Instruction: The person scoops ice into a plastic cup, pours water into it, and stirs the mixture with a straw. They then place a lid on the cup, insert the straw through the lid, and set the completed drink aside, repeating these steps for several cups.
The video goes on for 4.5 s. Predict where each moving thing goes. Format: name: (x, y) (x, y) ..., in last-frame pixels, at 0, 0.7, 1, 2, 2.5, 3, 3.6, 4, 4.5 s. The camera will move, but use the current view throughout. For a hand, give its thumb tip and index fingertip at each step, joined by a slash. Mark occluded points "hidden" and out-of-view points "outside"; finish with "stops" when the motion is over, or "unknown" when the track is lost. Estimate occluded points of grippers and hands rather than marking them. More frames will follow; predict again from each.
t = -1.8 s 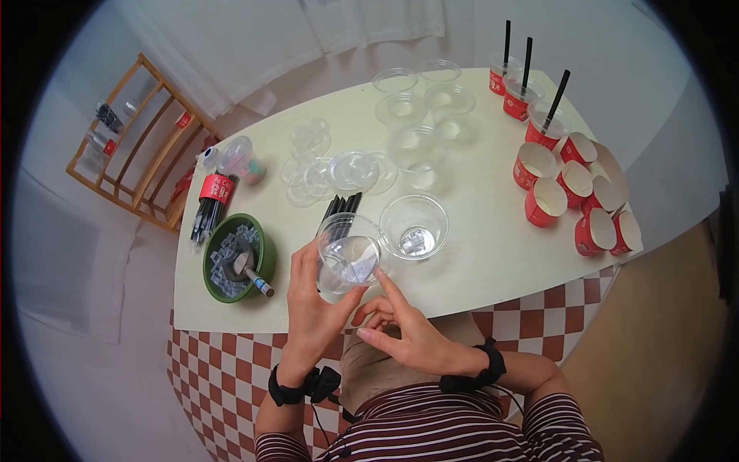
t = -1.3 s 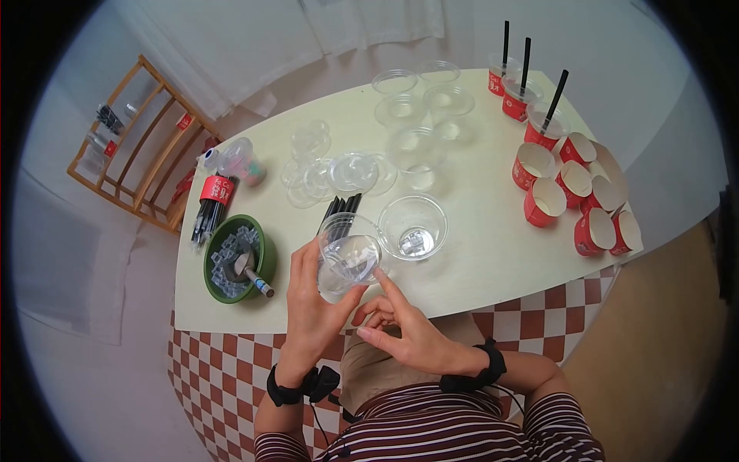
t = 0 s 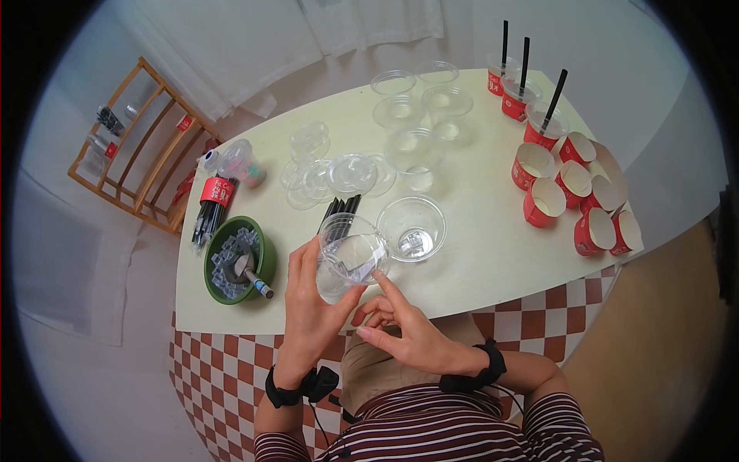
clear plastic cup of water: (351, 253) (345, 253) (333, 249) (283, 216) stops
black straw: hidden hidden hidden (336, 242) (346, 242) (368, 269) (432, 237) (426, 234) (415, 230)
left hand: (355, 289)/(322, 235) (361, 288)/(326, 242) (353, 276)/(318, 239) (307, 223)/(270, 215) (308, 230)/(273, 223) (310, 275)/(277, 252) (405, 287)/(349, 239) (428, 261)/(393, 217) (427, 262)/(396, 221)
right hand: (361, 334)/(374, 266) (365, 331)/(375, 264) (363, 325)/(370, 261) (360, 299)/(326, 280) (360, 307)/(338, 291) (384, 339)/(367, 324) (442, 242)/(448, 220) (432, 226)/(431, 212) (426, 222)/(426, 209)

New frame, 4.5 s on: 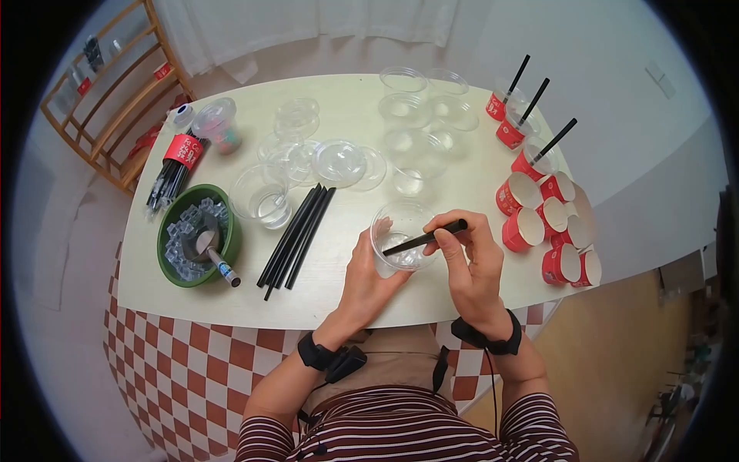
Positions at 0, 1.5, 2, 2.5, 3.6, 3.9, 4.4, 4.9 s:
clear plastic cup with ice: (403, 238) (404, 241) (404, 240) (405, 241) (418, 245) stops
black straw: (424, 239) (428, 233) (437, 234) (430, 234) (444, 245) (447, 248) (450, 247) (459, 245)
clear plastic lid: (365, 169) (365, 169) (365, 169) (365, 169) (365, 169) (361, 161) (345, 167) (370, 184)
left hand: (411, 269)/(386, 222) (412, 271)/(387, 223) (411, 271)/(386, 222) (412, 272)/(387, 222) (350, 194)/(356, 172) (361, 183)/(362, 154) (346, 173)/(353, 152) (368, 208)/(375, 175)

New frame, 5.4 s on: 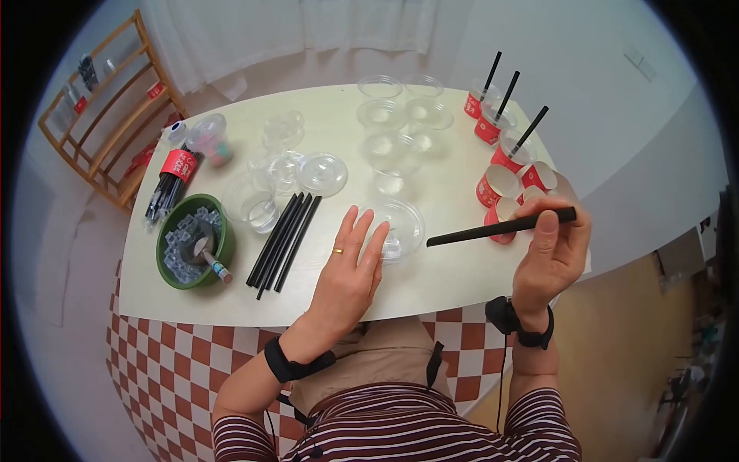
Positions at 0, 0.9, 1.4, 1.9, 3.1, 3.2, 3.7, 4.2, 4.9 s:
clear plastic cup with ice: (394, 232) (394, 232) (394, 232) (385, 234) (388, 234) (388, 234) (386, 232) (371, 216) (400, 240)
black straw: (500, 228) (424, 199) (399, 217) (399, 208) (399, 208) (397, 209) (394, 207) (362, 179) (410, 211)
clear plastic lid: (390, 225) (395, 232) (386, 228) (388, 227) (389, 230) (389, 230) (388, 228) (371, 211) (402, 234)
red paper cup sleeve: (498, 186) (498, 186) (498, 186) (498, 186) (498, 186) (498, 186) (488, 186) (412, 244) hidden
left hand: (373, 258)/(385, 224) (366, 272)/(377, 218) (358, 255)/(348, 207) (368, 227)/(364, 196) (373, 257)/(344, 209) (385, 272)/(352, 215) (400, 263)/(379, 215) (397, 252)/(368, 197) (410, 269)/(386, 221)
right hand: (540, 214)/(544, 200) (427, 184)/(430, 169) (391, 230)/(395, 182) (383, 267)/(384, 193) (471, 234)/(480, 208) (490, 223)/(497, 206) (476, 215)/(479, 204) (419, 289)/(411, 272) (448, 266)/(453, 258)

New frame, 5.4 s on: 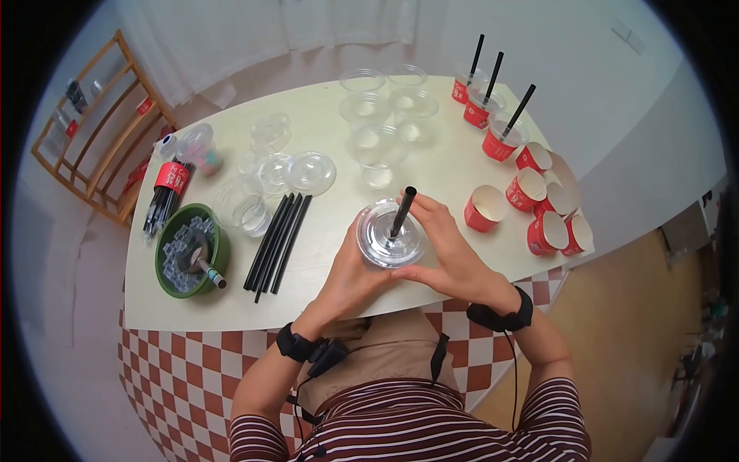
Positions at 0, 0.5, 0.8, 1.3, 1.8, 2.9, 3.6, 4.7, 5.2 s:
clear plastic cup with ice: (388, 238) (387, 236) (387, 237) (387, 235) (391, 240) (447, 69) (432, 84) (433, 80) (438, 79)
black straw: (402, 214) (402, 212) (406, 212) (400, 211) (402, 214) (460, 39) (443, 57) stops
clear plastic lid: (390, 233) (390, 231) (390, 231) (388, 230) (392, 234) (451, 59) (436, 73) stops
red paper cup sleeve: hidden hidden hidden hidden hidden (443, 77) (429, 92) (430, 85) (436, 81)
left hand: (407, 268)/(380, 210) (406, 263)/(392, 215) (407, 265)/(390, 214) (405, 266)/(391, 218) (408, 270)/(391, 219) (394, 287)/(387, 242) (395, 287)/(390, 244) unknown
right hand: (396, 273)/(403, 204) (389, 268)/(387, 203) (390, 271)/(388, 205) (391, 271)/(389, 206) (392, 277)/(391, 210) (440, 70)/(463, 49) (428, 87)/(449, 72) (438, 93)/(444, 83) (443, 89)/(443, 87)

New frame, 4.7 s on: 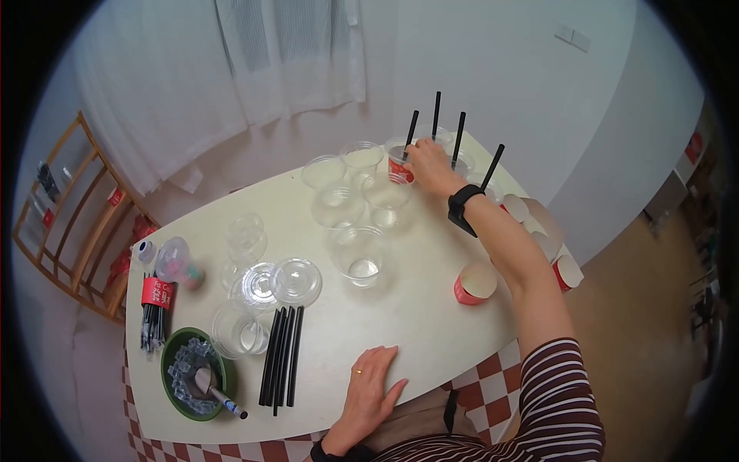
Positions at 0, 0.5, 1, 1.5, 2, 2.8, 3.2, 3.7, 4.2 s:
right hand: (405, 167)/(409, 155) (410, 162)/(409, 159) (410, 160)/(408, 151) (398, 169)/(414, 144) (404, 162)/(414, 148) (385, 179)/(367, 161) (386, 179)/(375, 174) (385, 180)/(379, 177) (400, 175)/(393, 171)

